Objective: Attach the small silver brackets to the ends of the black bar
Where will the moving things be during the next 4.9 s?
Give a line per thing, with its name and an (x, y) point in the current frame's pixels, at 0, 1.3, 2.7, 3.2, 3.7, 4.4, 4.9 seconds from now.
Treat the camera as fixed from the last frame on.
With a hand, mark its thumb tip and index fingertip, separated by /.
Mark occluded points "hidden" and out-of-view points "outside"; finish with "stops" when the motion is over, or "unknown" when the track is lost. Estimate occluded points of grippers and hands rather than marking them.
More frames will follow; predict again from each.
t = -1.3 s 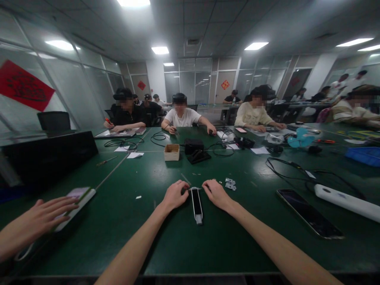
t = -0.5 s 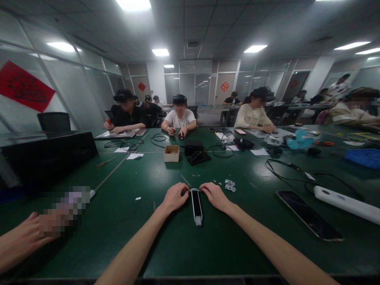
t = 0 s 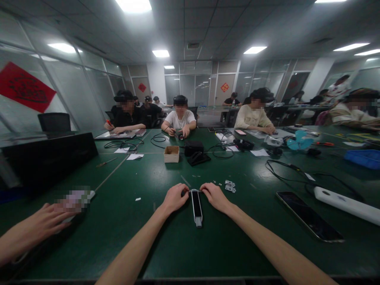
right hand: (204, 190)/(200, 191) (201, 193)/(198, 190) (200, 192)/(198, 192) (205, 189)/(203, 186) (221, 189)/(220, 190) (219, 187)/(219, 189) (205, 191)/(204, 193)

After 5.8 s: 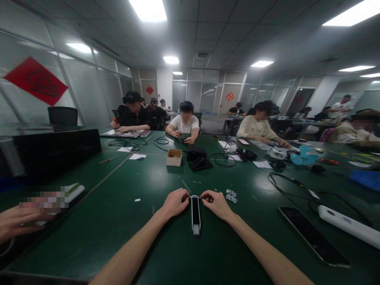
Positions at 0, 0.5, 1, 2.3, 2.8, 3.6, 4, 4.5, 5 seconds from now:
right hand: (204, 199)/(200, 198) (203, 199)/(199, 196) (217, 191)/(214, 189) (220, 197)/(219, 199) (220, 199)/(219, 200) (207, 198)/(204, 199) (205, 197)/(201, 198) (203, 199)/(200, 197) (202, 199)/(200, 197)

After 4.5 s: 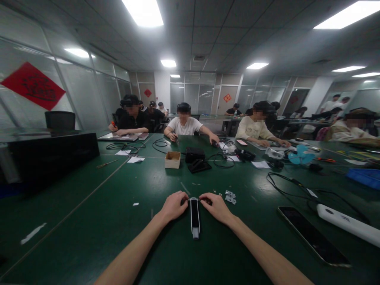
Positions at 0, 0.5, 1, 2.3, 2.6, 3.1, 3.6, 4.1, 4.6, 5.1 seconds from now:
right hand: (203, 201)/(199, 199) (202, 201)/(199, 199) (201, 202)/(199, 199) (213, 195)/(209, 191) (224, 194)/(221, 194) (219, 196)/(218, 198) (219, 198)/(218, 201) (218, 198)/(216, 198) (213, 197)/(213, 200) (204, 200)/(202, 202)

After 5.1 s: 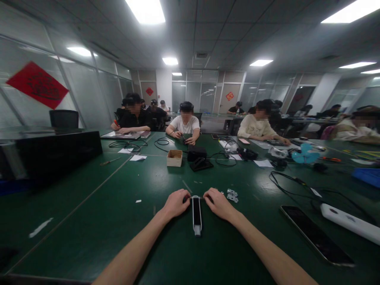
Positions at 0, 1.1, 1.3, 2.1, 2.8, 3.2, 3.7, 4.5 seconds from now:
right hand: (206, 197)/(204, 200) (205, 199)/(200, 198) (205, 199)/(200, 197) (203, 200)/(201, 199) (204, 201)/(202, 198) (203, 201)/(201, 199) (202, 200)/(201, 199) (229, 192)/(227, 188)

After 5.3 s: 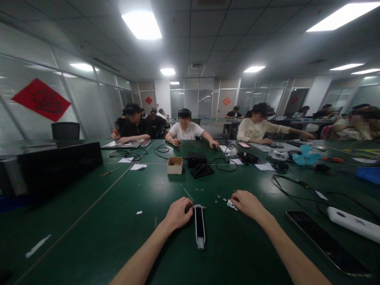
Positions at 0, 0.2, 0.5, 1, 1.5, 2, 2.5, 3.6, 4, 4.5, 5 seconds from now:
small silver bracket: (232, 204) (228, 202) (208, 205) (190, 199) (187, 206) (189, 209) (189, 211) hidden hidden hidden hidden
small silver bracket: (235, 201) (235, 201) (235, 201) (235, 201) (235, 201) (235, 201) (235, 201) (235, 198) (211, 207) (208, 209) (209, 210)
left hand: (192, 208)/(193, 208) (192, 207)/(193, 205) (198, 209)/(197, 207) (190, 197)/(190, 196) (185, 203)/(188, 201) (186, 205)/(189, 204) (187, 206)/(189, 205) (190, 209)/(191, 210) stops
right hand: (232, 199)/(233, 204) (229, 197)/(229, 201) (210, 201)/(209, 205) (205, 205)/(203, 205) (207, 208)/(205, 209) (207, 209)/(205, 210) (207, 209)/(205, 210) (231, 197)/(234, 201) (207, 208)/(206, 207) (205, 209)/(204, 207) (206, 209)/(204, 209)

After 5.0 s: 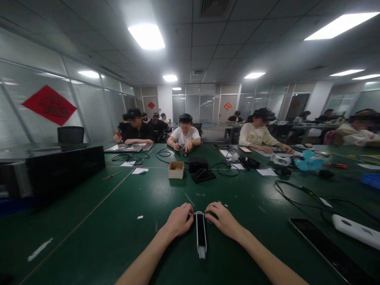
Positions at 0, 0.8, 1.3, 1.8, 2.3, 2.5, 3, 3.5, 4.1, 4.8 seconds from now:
left hand: (191, 215)/(192, 215) (192, 216)/(193, 216) (193, 216)/(194, 216) (192, 215)/(194, 216) (195, 213)/(196, 210) (201, 217)/(200, 214) (200, 216)/(200, 214) (196, 215)/(198, 214) (193, 216)/(194, 215) (194, 215)/(195, 216)
right hand: (207, 214)/(205, 214) (209, 215)/(208, 217) (219, 206)/(217, 206) (227, 205)/(224, 204) (215, 206)/(212, 205) (204, 213)/(201, 212) (203, 213)/(202, 213) (205, 212)/(203, 212) (211, 215)/(210, 216) (210, 215)/(209, 217)

